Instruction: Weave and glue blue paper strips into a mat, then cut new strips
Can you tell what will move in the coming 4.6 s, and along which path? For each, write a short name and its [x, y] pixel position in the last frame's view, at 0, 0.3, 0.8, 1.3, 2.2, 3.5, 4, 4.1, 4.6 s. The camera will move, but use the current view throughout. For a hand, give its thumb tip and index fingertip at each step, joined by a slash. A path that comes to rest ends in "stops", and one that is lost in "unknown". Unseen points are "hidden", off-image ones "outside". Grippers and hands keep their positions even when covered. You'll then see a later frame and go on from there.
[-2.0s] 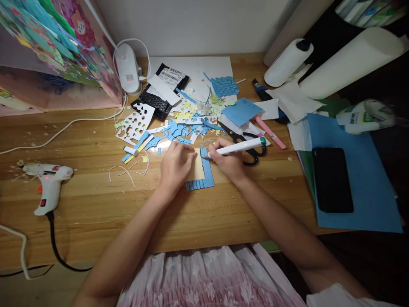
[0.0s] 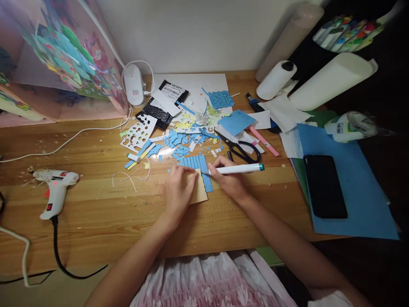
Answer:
white marker with green end: [235, 170] [236, 170] [235, 168] [236, 167] [233, 167] [233, 159] stops
cream card template with wavy edge: [198, 188] [199, 189] [199, 188] [199, 189] [199, 189] [198, 173] stops
blue striped paper mat: [199, 166] [200, 166] [200, 166] [201, 166] [201, 166] [206, 184] stops
left hand: [195, 173]/[194, 173] [196, 173]/[194, 172] [197, 173]/[194, 173] [197, 173]/[194, 173] [197, 173]/[195, 173] [196, 160]/[195, 158] stops
right hand: [208, 166]/[215, 174] [208, 167]/[216, 174] [208, 167]/[218, 176] [208, 170]/[220, 178] [210, 176]/[221, 182] [210, 151]/[214, 156] stops

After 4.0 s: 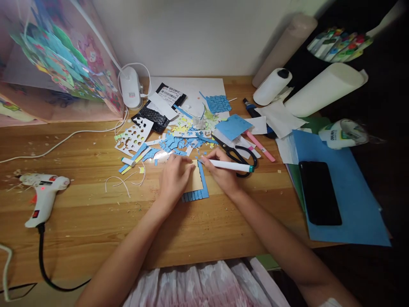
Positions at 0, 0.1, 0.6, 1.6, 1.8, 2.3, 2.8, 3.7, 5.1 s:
right hand: [203, 158]/[209, 163] [203, 158]/[209, 164] [204, 158]/[209, 164] [206, 158]/[212, 166] [205, 158]/[211, 167] [206, 159]/[212, 167] [206, 159]/[213, 169] [208, 161]/[213, 171] [206, 167]/[212, 175]

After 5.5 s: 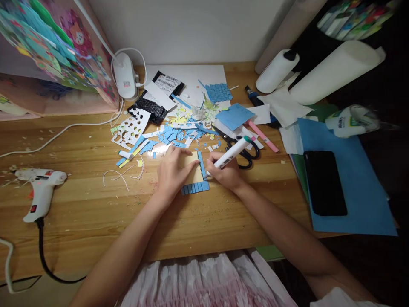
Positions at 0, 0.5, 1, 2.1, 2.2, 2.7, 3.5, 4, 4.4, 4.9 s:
white marker with green end: [230, 153] [246, 154] [240, 154] [237, 150] [235, 153] [233, 157] [243, 160] [243, 160] [240, 162] [241, 163]
cream card template with wavy edge: [194, 171] [190, 188] [191, 187] [187, 175] [187, 173] [192, 172] [195, 185] [194, 186] stops
blue striped paper mat: [200, 184] [196, 167] [195, 167] [201, 177] [200, 178] [201, 182] [198, 162] stops
left hand: [197, 161]/[191, 156] [187, 169]/[187, 168] [189, 173]/[188, 171] [183, 161]/[184, 160] [185, 158]/[185, 158] [190, 159]/[187, 155] [195, 171]/[192, 168] [191, 172]/[196, 173] [200, 176]/[196, 172] [200, 176]/[196, 172]
right hand: [206, 162]/[214, 170] [219, 148]/[221, 156] [212, 155]/[214, 158] [211, 148]/[214, 152] [209, 148]/[212, 152] [207, 148]/[210, 147] [206, 164]/[219, 168] [207, 164]/[220, 170] [206, 167]/[217, 172] [205, 163]/[215, 169]

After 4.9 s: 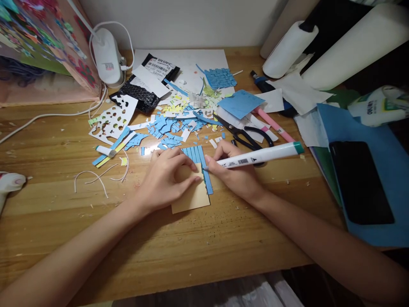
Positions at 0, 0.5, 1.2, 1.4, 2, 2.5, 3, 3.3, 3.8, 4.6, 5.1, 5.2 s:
white marker with green end: [256, 157] [256, 155] [250, 155] [248, 154] [244, 157] [248, 155] [253, 155] [257, 155] [257, 157] [272, 158] [242, 161] [239, 165]
cream card template with wavy edge: [191, 191] [191, 191] [191, 190] [191, 190] [190, 190] [190, 191] [191, 191] [191, 191] [159, 189] [95, 185] [76, 181] [76, 181]
blue striped paper mat: [199, 159] [199, 159] [197, 158] [197, 157] [197, 158] [197, 158] [198, 158] [198, 158] [195, 165] [189, 179] stops
right hand: [206, 158]/[220, 166] [206, 162]/[222, 168] [204, 171]/[222, 176] [204, 173]/[222, 177] [206, 180]/[222, 183] [206, 175]/[222, 178] [206, 168]/[223, 173] [206, 163]/[221, 170] [205, 158]/[218, 165] [219, 143]/[231, 143] [217, 147]/[214, 142] [211, 154]/[211, 149]

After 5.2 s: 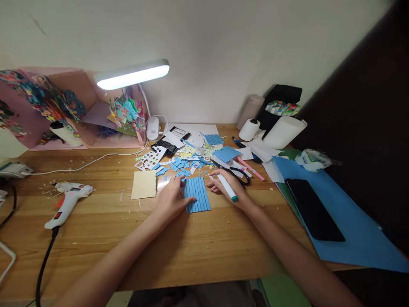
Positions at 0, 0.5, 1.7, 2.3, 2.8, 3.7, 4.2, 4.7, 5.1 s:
white marker with green end: [227, 187] [224, 187] [242, 180] [236, 166] [271, 166] [247, 216] [238, 214] [228, 212] [228, 210]
cream card template with wavy edge: [144, 184] [144, 184] [144, 184] [144, 184] [144, 184] [145, 187] [191, 206] [192, 200] [192, 198]
blue striped paper mat: [197, 194] [196, 194] [206, 198] [212, 200] [198, 169] [192, 168] stops
plain blue paper square: [226, 154] [226, 154] [226, 154] [226, 153] [249, 142] [213, 200] [213, 206] stops
left hand: [196, 198]/[187, 179] [194, 198]/[188, 181] [165, 169]/[166, 172] [209, 205]/[202, 182] [197, 162]/[193, 159] [148, 176]/[142, 176] [198, 189]/[195, 191] [194, 188]/[194, 188] [194, 189]/[195, 186]
right hand: [210, 179]/[211, 177] [210, 183]/[213, 175] [224, 169]/[224, 167] [233, 165]/[232, 154] [260, 153]/[270, 151] [229, 202]/[223, 204] [227, 226]/[221, 204] [222, 226]/[212, 203] [222, 225]/[213, 201]

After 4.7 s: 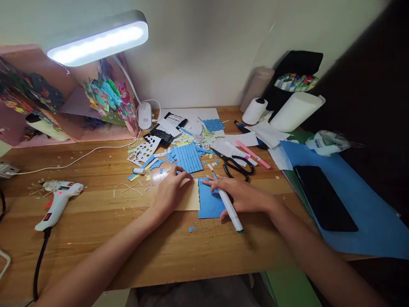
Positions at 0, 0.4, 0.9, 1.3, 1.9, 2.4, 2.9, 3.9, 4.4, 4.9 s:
white marker with green end: [229, 206] [228, 204] [228, 204] [228, 204] [228, 204] [228, 203] [236, 189] [226, 174] stops
right hand: [222, 221]/[211, 196] [222, 219]/[211, 195] [222, 219]/[210, 194] [221, 217]/[210, 193] [221, 217]/[212, 195] [222, 217]/[212, 194] [210, 180]/[205, 173] [200, 171]/[207, 179] stops

